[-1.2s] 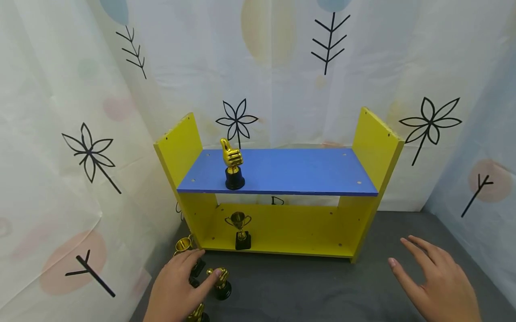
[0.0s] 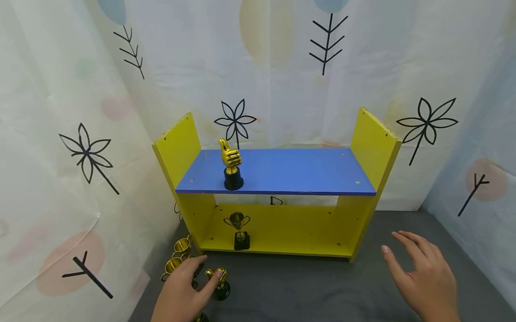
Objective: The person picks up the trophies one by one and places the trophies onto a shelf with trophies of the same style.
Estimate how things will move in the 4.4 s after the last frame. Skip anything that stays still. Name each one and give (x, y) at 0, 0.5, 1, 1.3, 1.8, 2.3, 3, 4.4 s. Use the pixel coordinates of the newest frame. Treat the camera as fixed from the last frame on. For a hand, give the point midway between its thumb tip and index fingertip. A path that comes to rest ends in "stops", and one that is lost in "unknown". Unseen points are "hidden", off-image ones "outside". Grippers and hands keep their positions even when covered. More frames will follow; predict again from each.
right hand: (389, 244) (393, 240) (400, 234) (401, 231) (398, 228) (395, 222) (398, 219) (396, 214)

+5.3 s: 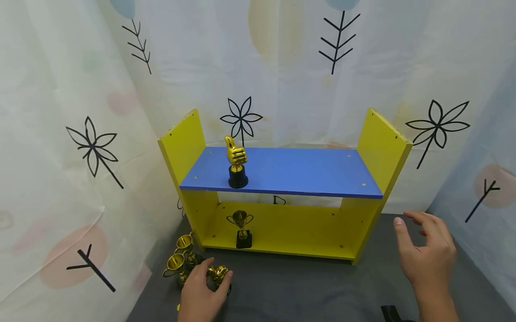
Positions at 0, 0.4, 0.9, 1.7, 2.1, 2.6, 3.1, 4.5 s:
right hand: (403, 215) (400, 214) (399, 212) (395, 208) (394, 206) (394, 202) (393, 195) (388, 182)

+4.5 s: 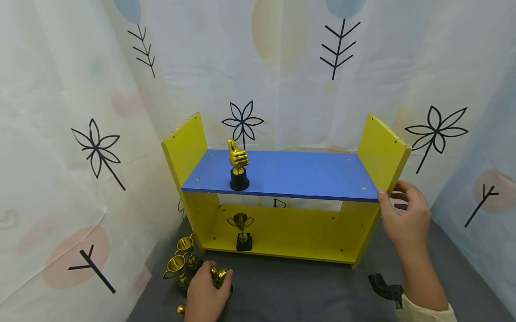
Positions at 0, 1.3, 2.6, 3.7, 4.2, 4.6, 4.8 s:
right hand: (388, 186) (383, 179) (380, 178) (384, 178) (384, 181) stops

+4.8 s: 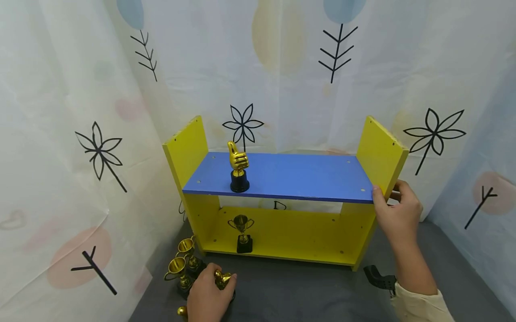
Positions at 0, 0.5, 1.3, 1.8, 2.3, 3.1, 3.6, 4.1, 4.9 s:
gold thumbs-up trophy with black base: (223, 281) (223, 281) (232, 280) (233, 280) (235, 281) (236, 282) (236, 283) (237, 283) (239, 279)
left hand: (227, 278) (229, 277) (236, 276) (238, 276) (240, 277) (240, 278) (240, 278) (242, 279) (245, 276)

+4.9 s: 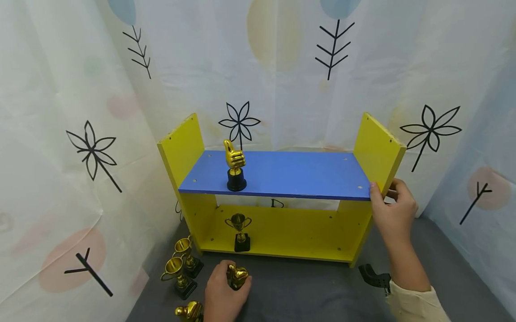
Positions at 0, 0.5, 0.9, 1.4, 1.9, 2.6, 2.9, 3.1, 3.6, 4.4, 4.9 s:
gold thumbs-up trophy with black base: (237, 278) (240, 276) (245, 274) (249, 270) (251, 267) (254, 263) (255, 263) (255, 262) (257, 260) (259, 257) (260, 255)
left hand: (243, 275) (246, 272) (252, 271) (255, 265) (257, 262) (260, 257) (260, 256) (260, 257) (262, 255) (266, 252) (267, 251)

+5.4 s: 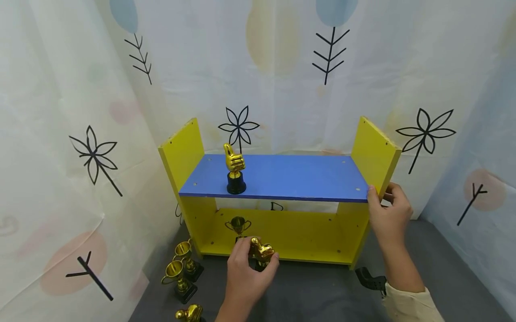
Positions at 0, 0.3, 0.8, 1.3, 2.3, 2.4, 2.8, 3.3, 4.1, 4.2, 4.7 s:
gold thumbs-up trophy with black base: (263, 255) (264, 253) (265, 251) (264, 248) (263, 241) (263, 239) (263, 236) (264, 232) (267, 226) (267, 226) (267, 222)
left hand: (270, 250) (271, 249) (272, 248) (272, 245) (271, 237) (270, 235) (270, 233) (271, 231) (273, 222) (273, 222) (274, 217)

